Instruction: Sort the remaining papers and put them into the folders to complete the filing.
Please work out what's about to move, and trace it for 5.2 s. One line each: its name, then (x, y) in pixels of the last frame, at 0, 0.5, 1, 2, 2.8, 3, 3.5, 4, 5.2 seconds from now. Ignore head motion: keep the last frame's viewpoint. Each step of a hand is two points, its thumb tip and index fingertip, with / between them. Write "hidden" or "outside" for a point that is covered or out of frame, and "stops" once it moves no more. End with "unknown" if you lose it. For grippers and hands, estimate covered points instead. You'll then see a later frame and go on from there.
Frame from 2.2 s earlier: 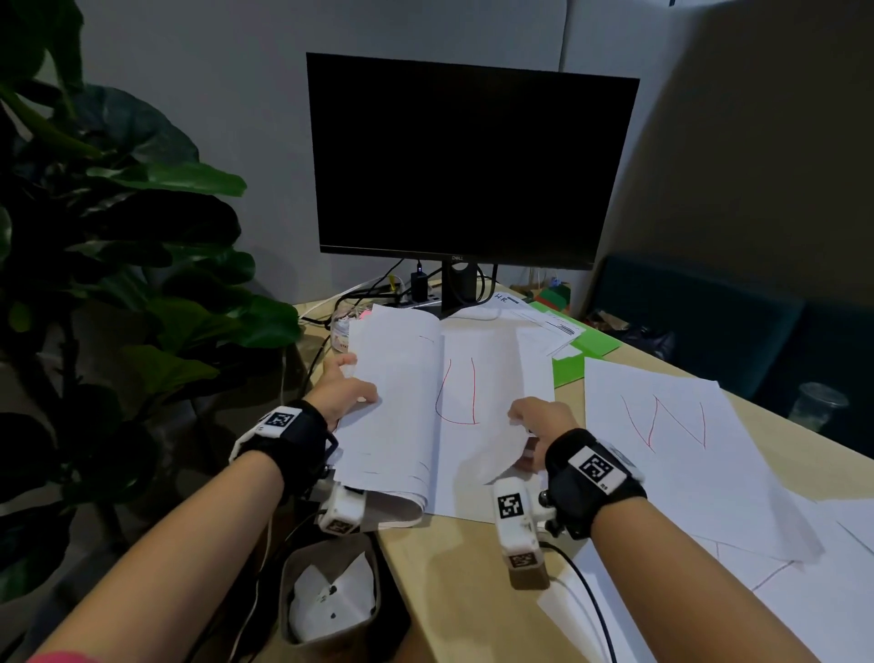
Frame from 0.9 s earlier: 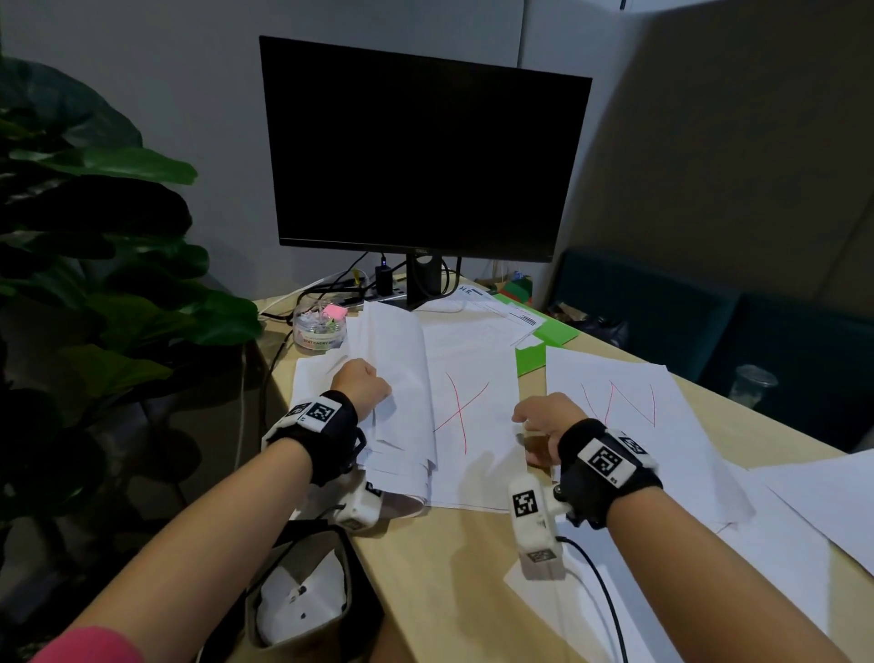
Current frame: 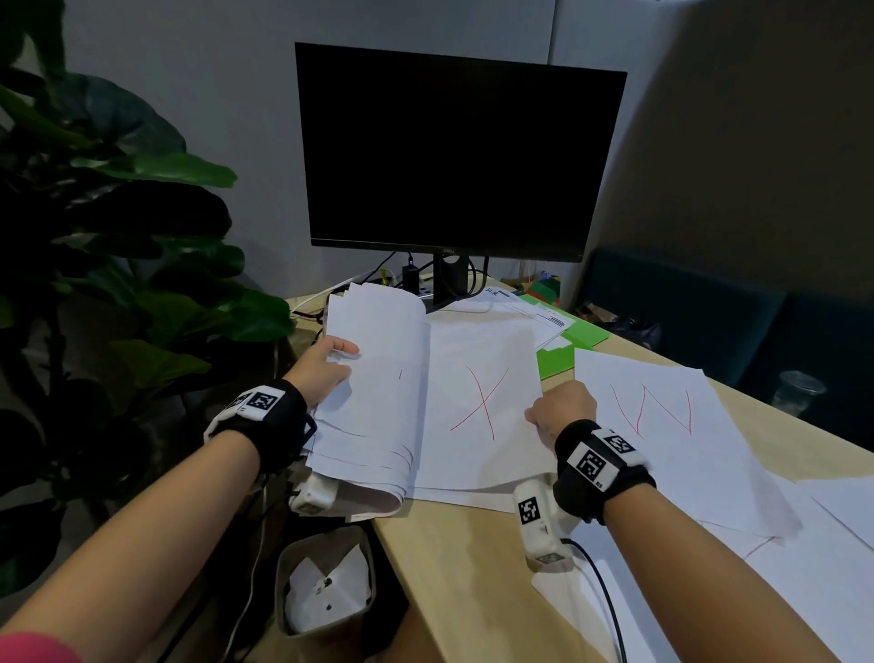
stack of lettered white papers: (403, 403) (405, 406) (404, 407) (423, 406) (441, 410) (443, 410) (425, 402) (424, 404) (450, 416)
white sheet with red X: (483, 405) (554, 338) (546, 336) (494, 405) (494, 405) (494, 405) (494, 405) hidden hidden
white sheet with red W: (658, 421) (658, 421) (658, 421) (668, 413) (645, 421) (648, 417) (588, 292) (500, 404) (502, 409)
white sheet with red V: (744, 567) (744, 567) (744, 567) (744, 567) (744, 567) (744, 567) (744, 567) (744, 567) (784, 609)
left hand: (342, 369)/(355, 355) (342, 369)/(367, 366) (341, 368)/(367, 371) (366, 375)/(399, 381) (413, 379)/(440, 390) (410, 376)/(439, 388) (386, 355)/(418, 369) (393, 353)/(422, 368) (450, 391)/(454, 394)
right hand: (534, 411)/(542, 412) (608, 364)/(615, 357) (609, 365)/(605, 352) (590, 408)/(596, 420) (708, 472)/(739, 451) (726, 420)/(735, 421) (668, 338)/(658, 323) (574, 414)/(573, 416) (674, 497)/(731, 477)

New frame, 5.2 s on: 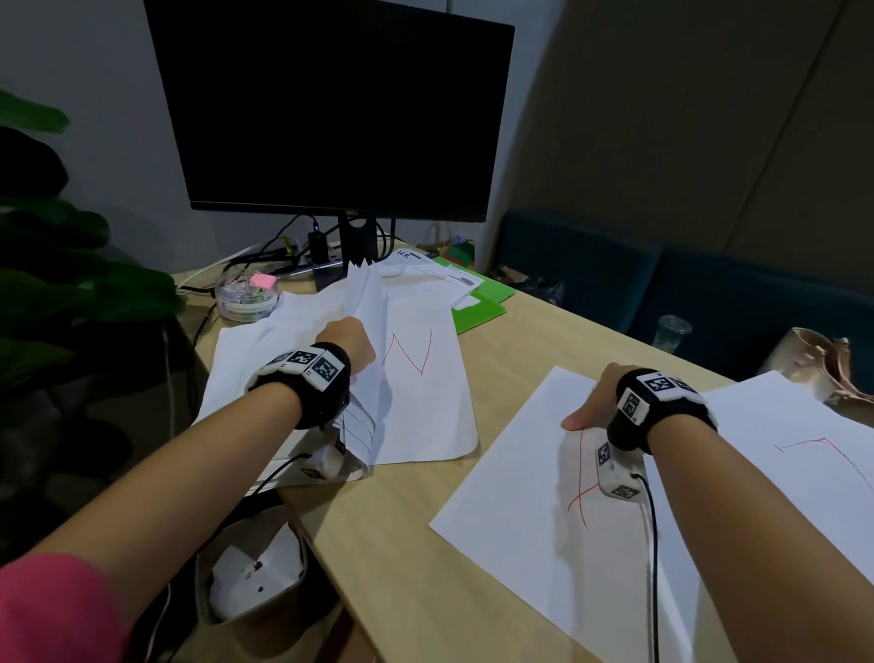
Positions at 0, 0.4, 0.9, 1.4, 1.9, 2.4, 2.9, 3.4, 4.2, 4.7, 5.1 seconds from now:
stack of lettered white papers: (358, 380) (355, 378) (358, 375) (336, 370) (323, 375) (319, 376) (329, 377) (327, 373) (321, 375) (334, 371) (366, 381)
white sheet with red V: (580, 485) (581, 483) (568, 469) (565, 437) (464, 397) (449, 406) (447, 406) (454, 403) (432, 366) (395, 380) (426, 370)
left hand: (355, 355)/(361, 357) (350, 355)/(358, 357) (349, 347)/(362, 352) (290, 322)/(320, 325) (287, 329)/(322, 334) (293, 338)/(329, 341) (314, 342)/(348, 351) (310, 335)/(340, 345) (297, 323)/(333, 332) (316, 315)/(346, 326) (373, 348)/(381, 347)
right hand: (561, 427)/(606, 405) (558, 424)/(601, 384) (561, 414)/(582, 405) (568, 321)/(560, 316) (457, 306)/(448, 308) (465, 335)/(486, 305) (510, 412)/(534, 407) (510, 372)/(519, 381) (501, 352)/(514, 345) (458, 365)/(456, 340) (411, 378)/(404, 356)

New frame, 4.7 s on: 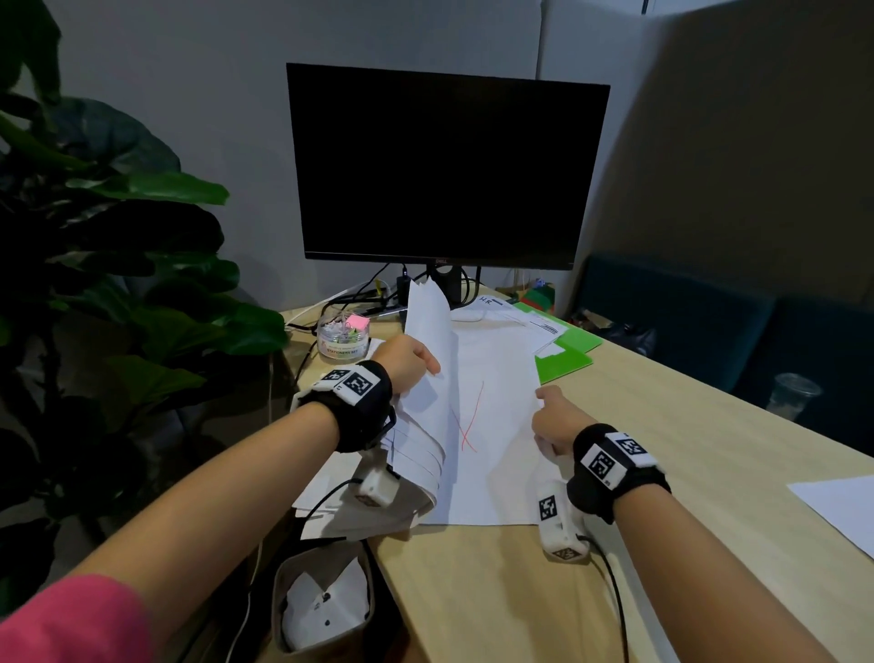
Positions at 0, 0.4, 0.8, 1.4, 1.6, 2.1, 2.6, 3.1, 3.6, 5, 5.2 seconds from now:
stack of lettered white papers: (423, 417) (451, 429) (457, 429) (446, 425) (452, 430) (435, 427) (432, 426) (445, 420) (438, 424) (408, 426) (411, 423)
white sheet with red X: hidden hidden hidden hidden hidden (485, 410) (485, 409) (451, 383) hidden hidden hidden
white sheet with red V: (481, 431) (514, 425) (514, 425) hidden hidden hidden hidden hidden hidden hidden hidden
left hand: (410, 362)/(437, 374) (461, 396)/(467, 395) (474, 406)/(473, 415) (412, 408)/(416, 381) (422, 411)/(449, 375) (402, 389)/(401, 388) (394, 402)/(396, 393) (453, 375)/(454, 400) (424, 395)/(407, 401) (417, 382)/(428, 398) (444, 388)/(439, 409)
right hand: (545, 420)/(543, 392) (498, 430)/(490, 407) (512, 420)/(522, 419) (539, 419)/(541, 416) (497, 401)/(503, 407) (486, 416)/(494, 414) (531, 435)/(538, 431) (459, 423)/(458, 434) (493, 408)/(522, 412) (445, 405)/(443, 402) (436, 413)/(442, 414)

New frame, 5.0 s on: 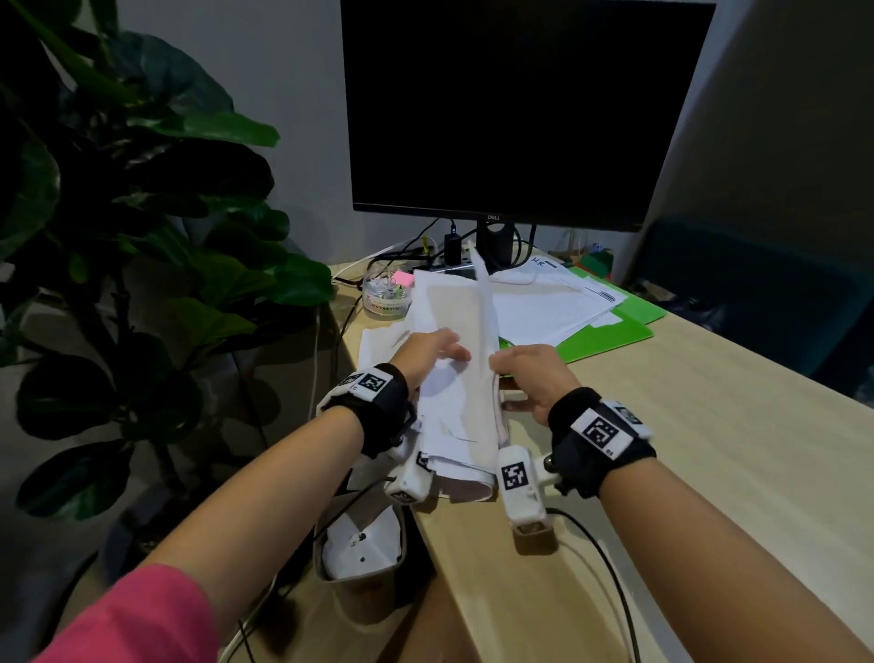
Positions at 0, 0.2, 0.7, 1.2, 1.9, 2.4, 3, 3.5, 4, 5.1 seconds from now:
stack of lettered white papers: (451, 385) (454, 383) (467, 385) (481, 391) (466, 389) (468, 387) (487, 358) (545, 234) (550, 262) (561, 264)
left hand: (462, 342)/(473, 359) (490, 350)/(484, 371) (428, 363)/(428, 362) (550, 369)/(532, 335) (393, 396)/(377, 404) (394, 394)/(377, 397) (433, 363)/(386, 355) (458, 289)/(441, 263) (491, 291)/(451, 258) (490, 223)/(448, 209)
right hand: (490, 368)/(489, 364) (480, 375)/(487, 376) (576, 375)/(577, 377) (556, 344)/(545, 367) (524, 387)/(537, 391) (531, 400)/(542, 401) (559, 403)/(553, 373) (605, 328)/(605, 300) (611, 292)/(636, 267) (654, 254)/(700, 226)

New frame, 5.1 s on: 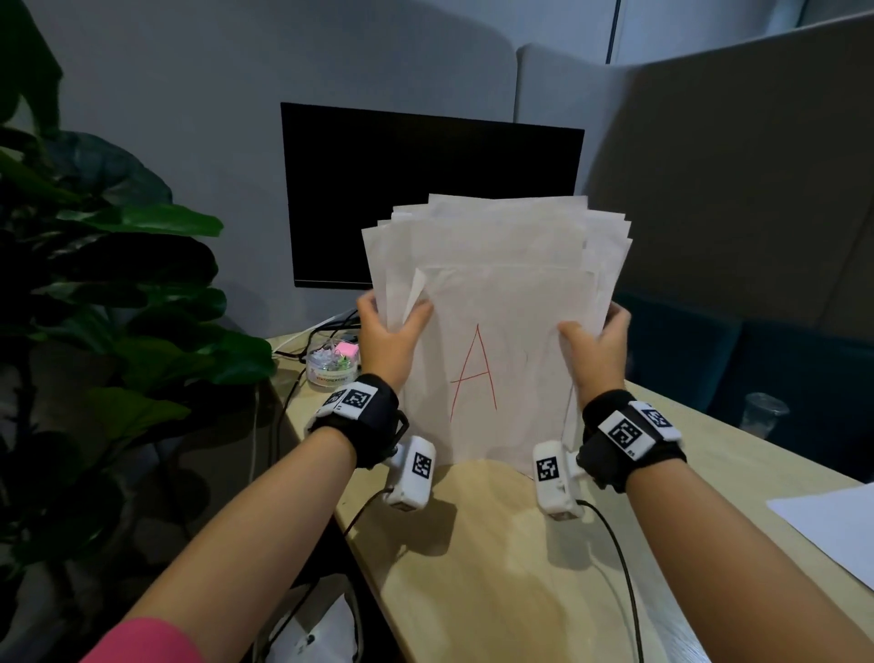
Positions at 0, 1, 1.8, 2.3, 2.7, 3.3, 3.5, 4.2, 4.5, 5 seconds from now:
stack of lettered white papers: (492, 335) (484, 350) (498, 352) (493, 353) (495, 348) (499, 327) (496, 349) (500, 342) (584, 389) (615, 452)
left hand: (428, 303)/(389, 292) (448, 306)/(413, 269) (458, 322)/(439, 297) (449, 319)/(436, 303) (448, 312)/(437, 298) (454, 309)/(436, 295) (458, 321)/(443, 305) (460, 391)/(444, 366) (518, 411)/(504, 344) (558, 472)/(543, 454)
right hand: (564, 323)/(595, 300) (539, 235)/(569, 174) (445, 228)/(444, 231) (570, 278)/(640, 223) (542, 343)/(563, 320) (567, 304)/(580, 291) (565, 296)/(584, 284) (553, 405)/(552, 382) (632, 422)/(636, 416) (675, 466)/(683, 472)

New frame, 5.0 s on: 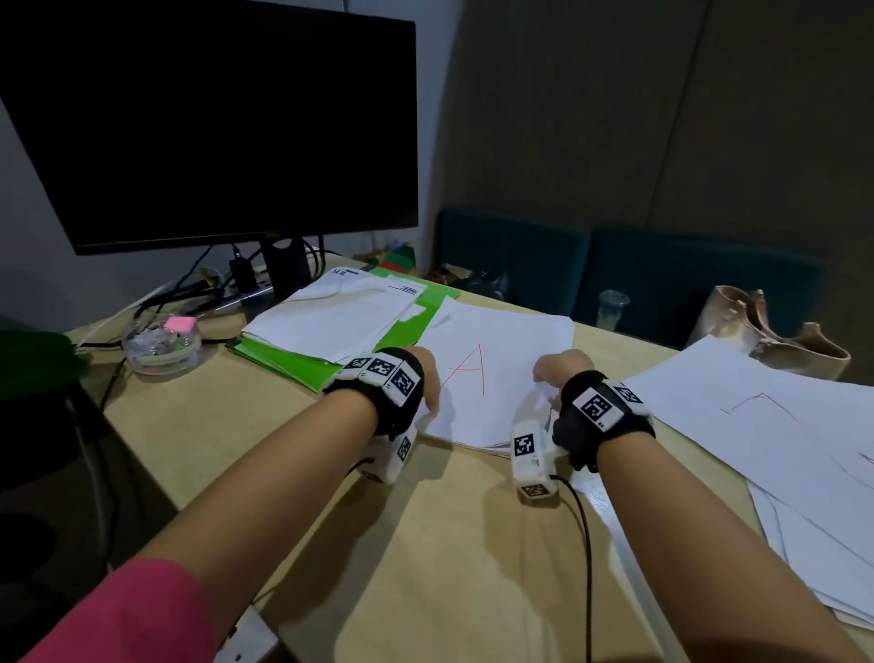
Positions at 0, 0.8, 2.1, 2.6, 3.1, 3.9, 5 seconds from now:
stack of lettered white papers: (489, 372) (513, 368) stops
white sheet with red 2: (778, 431) (778, 431) (813, 296) outside outside (588, 350) (350, 274)
stack of numbered white papers: (822, 554) (822, 554) (822, 554) (822, 554) outside (535, 430) (347, 461)
left hand: (435, 406)/(420, 391) (639, 393)/(612, 384) (613, 344)/(611, 330) (767, 441)/(742, 430) (781, 442)/(744, 428) (467, 376)/(459, 358) (298, 477)/(248, 465)
right hand: (541, 372)/(548, 376) (677, 442)/(719, 446) (717, 317)/(715, 320) outside outside (582, 359)/(591, 364) (470, 257)/(459, 261)

